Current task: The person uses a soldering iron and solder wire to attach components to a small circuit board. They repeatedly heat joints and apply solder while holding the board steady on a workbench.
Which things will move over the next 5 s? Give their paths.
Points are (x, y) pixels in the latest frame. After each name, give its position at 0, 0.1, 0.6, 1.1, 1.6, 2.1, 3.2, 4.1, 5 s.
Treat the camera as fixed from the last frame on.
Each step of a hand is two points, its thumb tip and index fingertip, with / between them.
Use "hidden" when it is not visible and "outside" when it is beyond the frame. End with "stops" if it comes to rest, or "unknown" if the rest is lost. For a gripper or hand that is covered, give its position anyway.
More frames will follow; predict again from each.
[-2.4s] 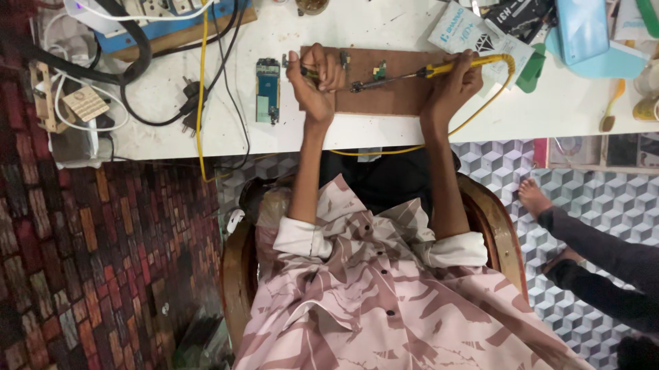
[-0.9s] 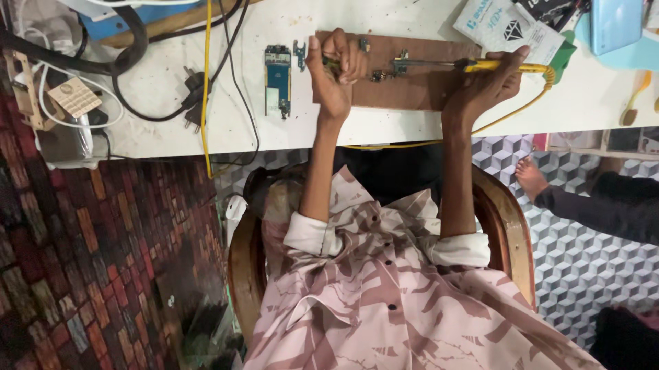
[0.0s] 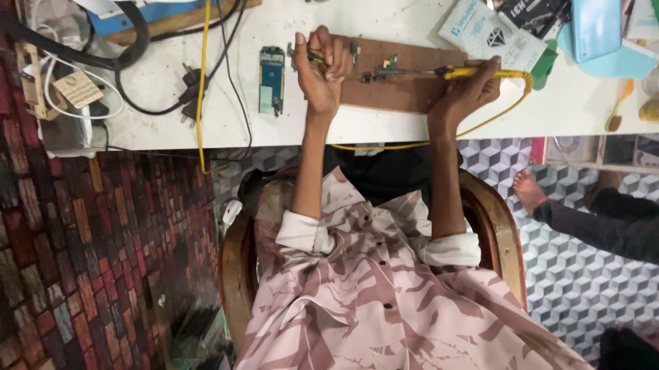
yellow soldering iron: (455, 73) (458, 76) (454, 74) (453, 73) (453, 75) (443, 77) (477, 58) (473, 60) (460, 62)
black and yellow precision screwdriver: (317, 60) (320, 60) (319, 61) (323, 62) (322, 61) (324, 62) (295, 90) (325, 56) (310, 73)
left hand: (298, 36)/(329, 62) (297, 35)/(328, 61) (299, 33)/(327, 63) (300, 36)/(331, 64) (300, 33)/(332, 62) (304, 31)/(333, 61) (290, 105)/(309, 97) (310, 41)/(326, 61) (286, 47)/(317, 78)
right hand: (500, 63)/(474, 70) (502, 64)/(475, 72) (498, 64)/(469, 72) (495, 62)/(467, 72) (488, 68)/(470, 71) (484, 63)/(463, 77) (512, 51)/(481, 59) (508, 60)/(478, 61) (491, 54)/(468, 61)

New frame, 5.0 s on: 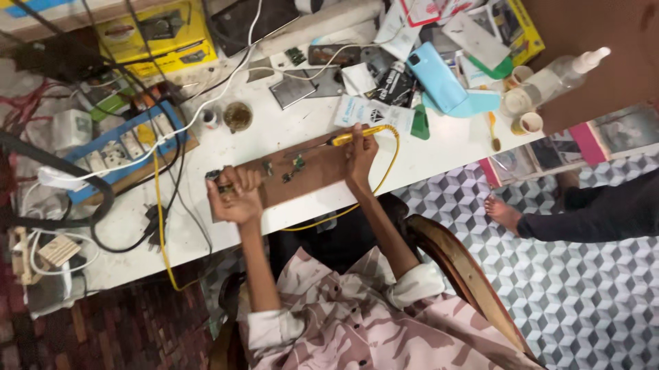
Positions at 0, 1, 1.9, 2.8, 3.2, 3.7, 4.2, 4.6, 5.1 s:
yellow soldering iron: (343, 139) (345, 144) (346, 143) (353, 149) (352, 150) (350, 151) (349, 152) (348, 150) (343, 151)
black and yellow precision screwdriver: (227, 189) (278, 198) (271, 200) (232, 196) (234, 186) (238, 182) stops
left hand: (202, 180)/(234, 190) (274, 201)/(274, 183) (272, 196)/(271, 179) (206, 198)/(245, 192) (208, 173)/(239, 188) (210, 174)/(246, 184) stops
right hand: (359, 126)/(349, 136) (364, 132)/(352, 142) (369, 130)/(356, 140) (373, 136)/(362, 146) (372, 137)/(361, 146) (372, 137)/(359, 147) (370, 137)/(360, 146) (369, 136)/(358, 145) (361, 137)/(352, 142)

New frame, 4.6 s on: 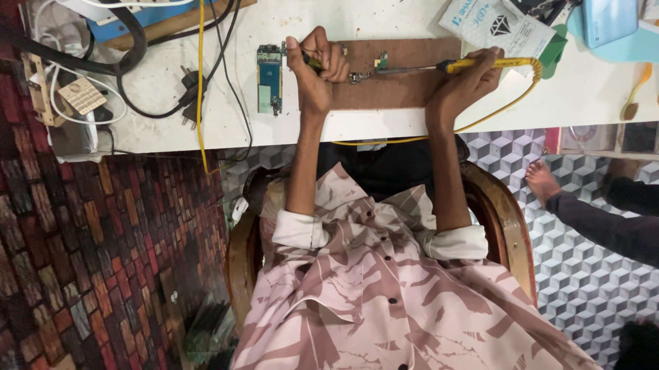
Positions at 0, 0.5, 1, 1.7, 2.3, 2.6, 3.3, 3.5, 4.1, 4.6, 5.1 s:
yellow soldering iron: (455, 66) (450, 65) (448, 66) (444, 66) (412, 64) (417, 58) (419, 64) (416, 67) (430, 64) (417, 71) (433, 70)
right hand: (495, 55)/(470, 62) (489, 54)/(467, 56) (489, 51)/(465, 58) (483, 54)/(463, 61) (416, 44)/(421, 55) (409, 49)/(420, 51) (415, 78)/(408, 55) (433, 85)/(410, 61) (424, 80)/(418, 53) (424, 88)/(407, 60) (444, 84)/(436, 58)

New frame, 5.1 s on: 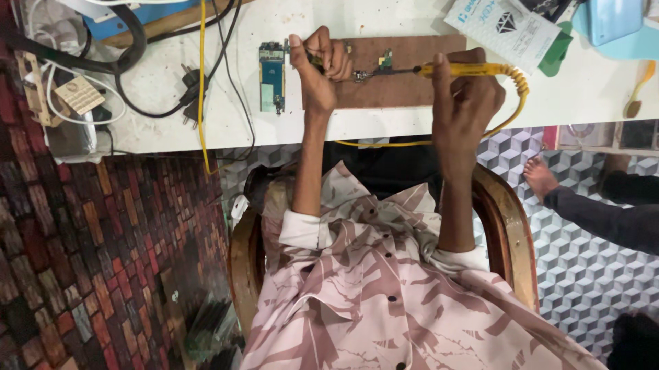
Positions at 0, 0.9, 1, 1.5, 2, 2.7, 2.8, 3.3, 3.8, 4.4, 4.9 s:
yellow soldering iron: (438, 70) (424, 78) (428, 80) (441, 71) (436, 73) (476, 52) (471, 58) (459, 64) stops
black and yellow precision screwdriver: (315, 61) (315, 61) (316, 64) (313, 62) (313, 64) (314, 63) (316, 63) (299, 62) (306, 59) (311, 55) (320, 59)
left hand: (287, 40)/(324, 65) (287, 40)/(323, 67) (287, 40)/(324, 67) (286, 43)/(323, 69) (285, 44)/(322, 68) (287, 41)/(322, 68) (285, 40)/(322, 67) (262, 53)/(308, 69) (272, 46)/(317, 67) (278, 53)/(319, 56) (307, 35)/(325, 57)
right hand: (448, 83)/(441, 57) (430, 95)/(416, 67) (424, 91)/(421, 64) (434, 76)/(466, 56) (433, 72)/(451, 56) (518, 43)/(491, 51) (509, 45)/(484, 53) (497, 50)/(473, 62) (496, 50)/(471, 61) (499, 50)/(475, 60) (494, 52)/(470, 65)

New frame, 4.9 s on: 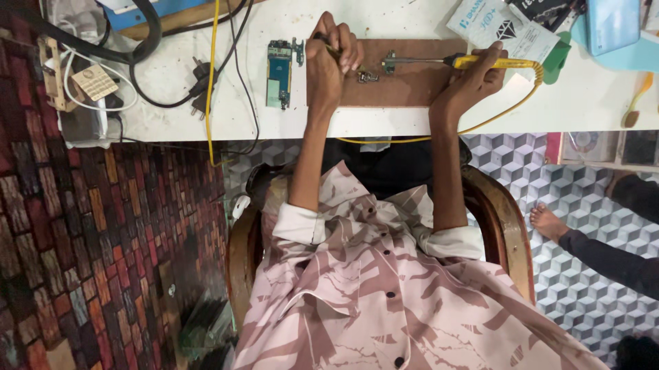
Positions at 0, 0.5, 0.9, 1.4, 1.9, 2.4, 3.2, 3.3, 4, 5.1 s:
yellow soldering iron: (463, 62) (459, 64) (461, 67) (464, 65) (465, 66) (458, 73) (456, 75) (461, 77) (458, 73) (467, 67)
black and yellow precision screwdriver: (329, 47) (319, 50) (320, 46) (309, 50) (325, 52) (320, 54) (343, 88) (342, 100) (364, 93) (333, 88)
left hand: (317, 23)/(334, 45) (293, 41)/(326, 46) (287, 28)/(325, 39) (272, 44)/(314, 44) (297, 41)/(330, 51) (317, 33)/(330, 61) (373, 98)/(360, 54) (358, 103)/(353, 65) (359, 89)/(360, 76) (361, 82)/(356, 74)
right hand: (499, 49)/(475, 62) (493, 49)/(470, 64) (497, 48)/(474, 61) (501, 48)/(475, 63) (499, 49)/(474, 65) (491, 57)/(469, 73) (489, 60)/(469, 72) (491, 61)/(470, 72) (491, 56)/(469, 70) (504, 58)/(479, 66)

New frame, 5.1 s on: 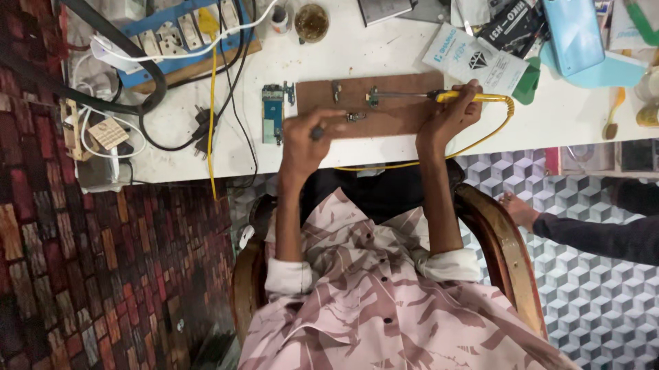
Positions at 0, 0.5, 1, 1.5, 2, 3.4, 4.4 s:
yellow soldering iron: (445, 97) (441, 105) (442, 104) (437, 105) (431, 103) (427, 105) (404, 113)
black and yellow precision screwdriver: (319, 132) (308, 107) (305, 102) (309, 104) (312, 106) (313, 109) (309, 104)
left hand: (343, 125)/(340, 115) (287, 83)/(313, 112) (277, 86)/(312, 109) (284, 90)/(316, 110) stops
right hand: (477, 86)/(456, 95) (471, 91)/(451, 102) (471, 91)/(451, 101) (467, 92)/(448, 104) (461, 89)/(444, 101) (456, 89)/(441, 98) (394, 102)/(397, 109)

